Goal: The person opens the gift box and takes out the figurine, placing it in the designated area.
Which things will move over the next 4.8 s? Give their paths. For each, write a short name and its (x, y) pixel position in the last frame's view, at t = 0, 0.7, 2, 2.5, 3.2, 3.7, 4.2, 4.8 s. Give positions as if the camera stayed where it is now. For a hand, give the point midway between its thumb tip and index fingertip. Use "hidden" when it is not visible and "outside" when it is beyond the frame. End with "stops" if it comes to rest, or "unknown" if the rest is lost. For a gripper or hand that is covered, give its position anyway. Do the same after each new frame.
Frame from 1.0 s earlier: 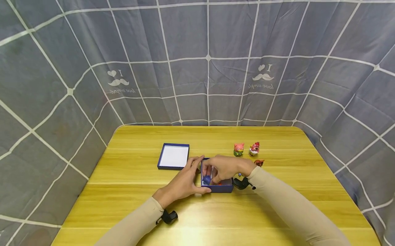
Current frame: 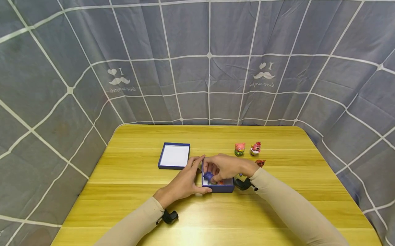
blue and yellow minion figurine: (209, 176) (210, 173) (212, 169) (214, 170) (216, 171) (218, 171) (219, 172) (221, 173)
right hand: (207, 178) (206, 174) (206, 171) (208, 173) (213, 173) (216, 173) (217, 174) (221, 176)

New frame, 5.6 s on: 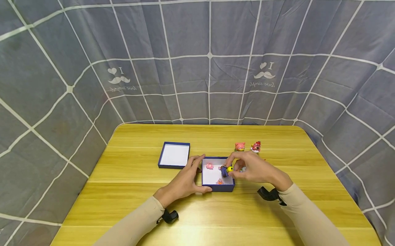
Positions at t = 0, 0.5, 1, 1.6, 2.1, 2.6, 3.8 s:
blue and yellow minion figurine: (227, 171) (232, 170) (236, 171) (243, 174) (245, 178) (248, 177) (248, 182)
right hand: (227, 172) (229, 172) (237, 173) (242, 177) (243, 180) (245, 178) (247, 178)

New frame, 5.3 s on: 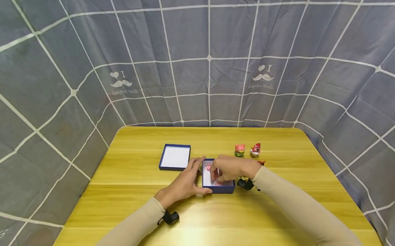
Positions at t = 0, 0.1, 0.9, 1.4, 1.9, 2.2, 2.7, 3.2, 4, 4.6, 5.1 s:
peach-pink cone-shaped figurine: (220, 182) (220, 182) (212, 178) (211, 175) (214, 172) (217, 170) (233, 170) (253, 174) (264, 185) stops
right hand: (214, 183) (212, 182) (208, 179) (208, 177) (210, 174) (214, 172) (227, 174) (248, 178) (259, 186) stops

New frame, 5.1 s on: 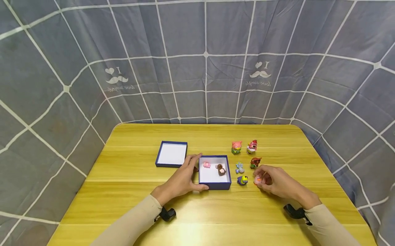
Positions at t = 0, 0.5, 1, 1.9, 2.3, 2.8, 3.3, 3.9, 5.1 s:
right hand: (253, 182) (252, 181) (261, 177) (234, 166) (218, 165) (203, 169) (204, 169) (203, 174) (206, 170)

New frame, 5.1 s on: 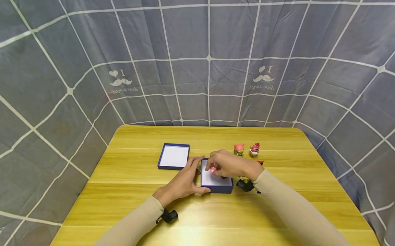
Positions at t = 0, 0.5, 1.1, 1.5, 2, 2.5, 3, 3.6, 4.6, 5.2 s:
small bright pink figurine: (213, 169) (222, 166) (237, 160) (246, 161) (250, 173) (253, 184) (253, 193) (251, 198) (249, 201) (249, 201)
right hand: (208, 173) (217, 169) (233, 162) (241, 163) (246, 174) (249, 186) (249, 195) (247, 200) (245, 203) (248, 196)

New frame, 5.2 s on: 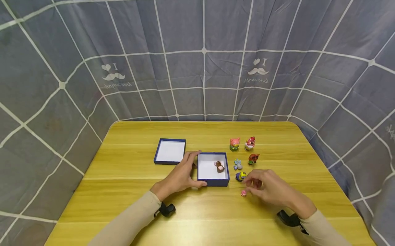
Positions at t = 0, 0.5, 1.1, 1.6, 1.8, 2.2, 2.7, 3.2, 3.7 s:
right hand: (243, 188) (229, 170) (216, 167) (215, 170) (215, 171) (216, 172) (213, 170) (213, 167) (210, 165)

